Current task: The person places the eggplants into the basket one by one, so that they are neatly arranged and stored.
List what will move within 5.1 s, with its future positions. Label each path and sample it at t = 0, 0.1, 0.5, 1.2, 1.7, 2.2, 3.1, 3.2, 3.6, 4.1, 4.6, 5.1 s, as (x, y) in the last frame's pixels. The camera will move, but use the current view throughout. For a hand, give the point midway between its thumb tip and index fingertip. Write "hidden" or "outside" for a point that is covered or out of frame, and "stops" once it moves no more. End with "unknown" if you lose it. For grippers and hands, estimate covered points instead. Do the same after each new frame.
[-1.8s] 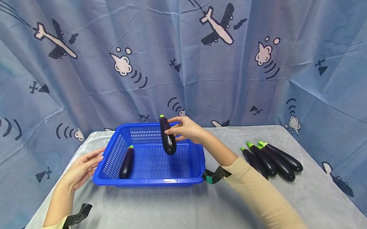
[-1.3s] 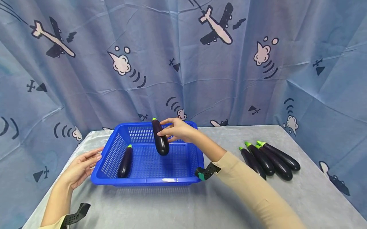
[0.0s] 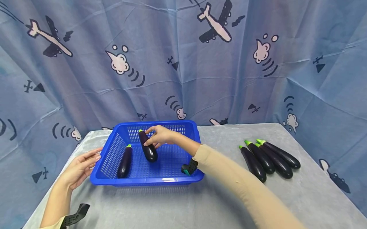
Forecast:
dark purple eggplant with green stem: (149, 147) (148, 148) (145, 153) (137, 163) (141, 163) (140, 164) (136, 163) stops
right hand: (151, 139) (151, 141) (149, 145) (148, 150) (148, 151) (145, 156) (144, 156) (144, 155) (147, 151) (150, 148) (153, 142) (156, 139)

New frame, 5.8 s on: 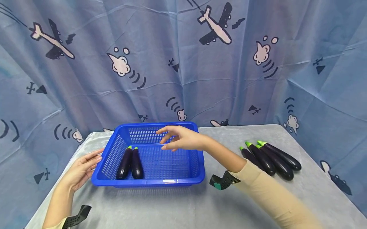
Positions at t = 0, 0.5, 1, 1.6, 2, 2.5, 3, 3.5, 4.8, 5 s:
right hand: (166, 141) (177, 143) (191, 144) (212, 141) (225, 140) (245, 138) (254, 137) (258, 141) (253, 156) (252, 157)

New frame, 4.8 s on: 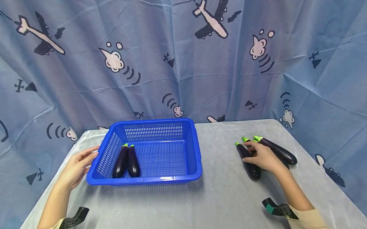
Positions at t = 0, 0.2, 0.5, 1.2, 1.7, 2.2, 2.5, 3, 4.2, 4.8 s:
dark purple eggplant with green stem: (248, 162) (248, 162) (248, 161) (247, 162) (244, 162) (242, 163) (240, 162) (238, 161) (232, 151) (228, 148)
right hand: (249, 152) (249, 153) (249, 154) (247, 154) (245, 153) (244, 153) (242, 153) (242, 151) (237, 141) (233, 137)

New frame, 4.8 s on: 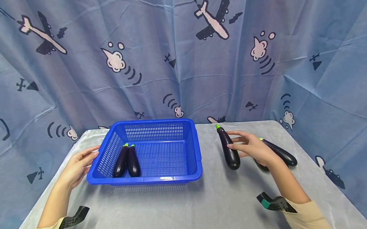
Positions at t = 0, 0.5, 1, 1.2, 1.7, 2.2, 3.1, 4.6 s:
dark purple eggplant with green stem: (229, 148) (221, 145) (211, 141) (207, 141) (197, 140) (188, 139) (174, 138) (162, 142)
right hand: (233, 138) (225, 135) (215, 131) (211, 130) (201, 130) (191, 129) (178, 129) (165, 134)

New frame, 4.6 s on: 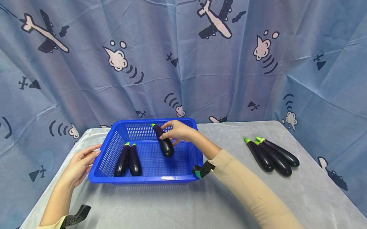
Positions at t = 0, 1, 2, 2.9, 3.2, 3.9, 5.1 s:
dark purple eggplant with green stem: (164, 141) (154, 150) (147, 157) (144, 160) stops
right hand: (167, 134) (156, 144) (150, 151) (150, 151) (150, 148) (150, 140) (159, 142)

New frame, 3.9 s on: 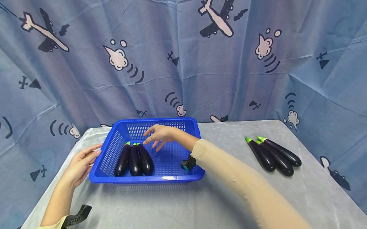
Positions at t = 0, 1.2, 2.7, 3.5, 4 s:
right hand: (151, 140) (160, 141) (186, 144) (216, 143) (230, 139)

